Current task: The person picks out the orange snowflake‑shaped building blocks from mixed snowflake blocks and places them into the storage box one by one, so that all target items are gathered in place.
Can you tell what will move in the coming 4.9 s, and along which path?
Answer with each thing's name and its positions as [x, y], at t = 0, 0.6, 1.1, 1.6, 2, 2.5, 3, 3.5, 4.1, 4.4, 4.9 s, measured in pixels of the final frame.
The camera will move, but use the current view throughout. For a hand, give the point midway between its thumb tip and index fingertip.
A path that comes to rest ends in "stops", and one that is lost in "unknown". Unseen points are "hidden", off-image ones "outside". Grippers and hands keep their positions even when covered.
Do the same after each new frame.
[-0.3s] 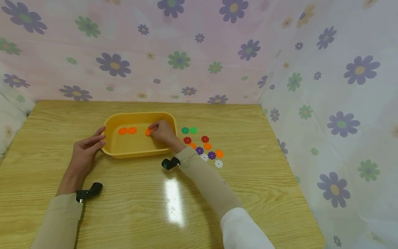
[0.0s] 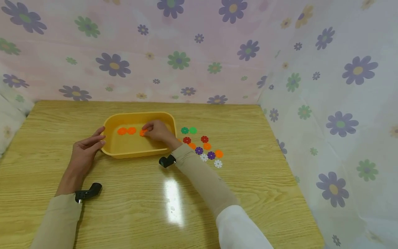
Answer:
right hand: [146, 133] [143, 131] [142, 131] [142, 131] [141, 130] [141, 130] [141, 130] [142, 129] [143, 111] [162, 97] [211, 123]

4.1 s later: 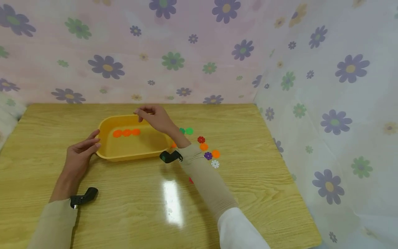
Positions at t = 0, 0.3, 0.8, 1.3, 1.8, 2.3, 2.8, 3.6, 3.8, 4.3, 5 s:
orange snowflake block: [216, 154] [216, 154] [216, 154] [216, 154] [214, 153] [215, 153] [216, 151] [213, 156] [211, 155] [197, 160] [171, 162]
right hand: [138, 112] [156, 98] [207, 124] [218, 153] [218, 154] [219, 154] [220, 151] [217, 156] [215, 154] [202, 161] [175, 163]

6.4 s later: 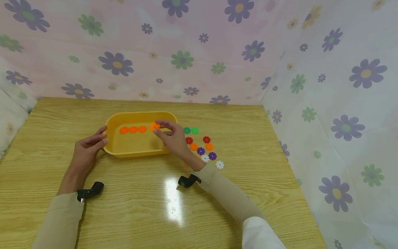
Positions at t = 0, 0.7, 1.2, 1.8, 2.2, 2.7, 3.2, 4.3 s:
orange snowflake block: [154, 127] [157, 118] [153, 120] [150, 128] stops
right hand: [157, 127] [160, 118] [154, 120] [153, 129] [152, 132] [154, 130] stops

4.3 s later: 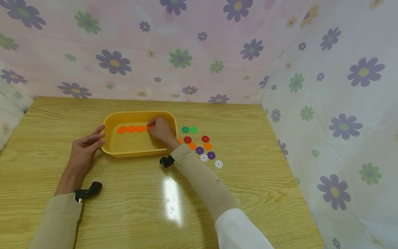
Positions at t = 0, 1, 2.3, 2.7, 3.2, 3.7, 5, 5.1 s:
orange snowflake block: [208, 146] [208, 146] [208, 146] [208, 146] [207, 146] [207, 146] [207, 126] [204, 127]
right hand: [150, 128] [149, 126] [206, 137] [210, 146] [210, 147] [211, 148] [210, 127] [209, 129]

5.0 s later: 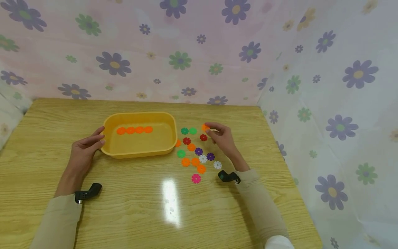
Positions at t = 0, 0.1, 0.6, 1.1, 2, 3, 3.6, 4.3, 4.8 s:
orange snowflake block: [206, 127] [203, 128] [188, 138] [173, 143] [165, 135] [160, 121] [154, 121] [155, 128] [156, 128]
right hand: [209, 128] [208, 130] [192, 140] [177, 144] [168, 137] [162, 122] [155, 123] [157, 128] [159, 129]

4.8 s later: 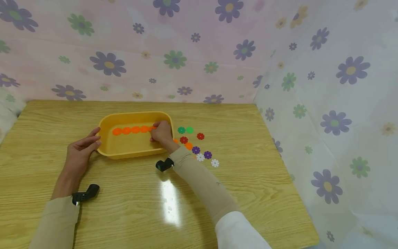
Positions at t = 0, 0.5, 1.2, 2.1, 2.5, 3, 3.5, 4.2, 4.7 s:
right hand: [155, 129] [155, 129] [155, 128] [151, 111] [171, 107] [189, 127] [191, 144] stops

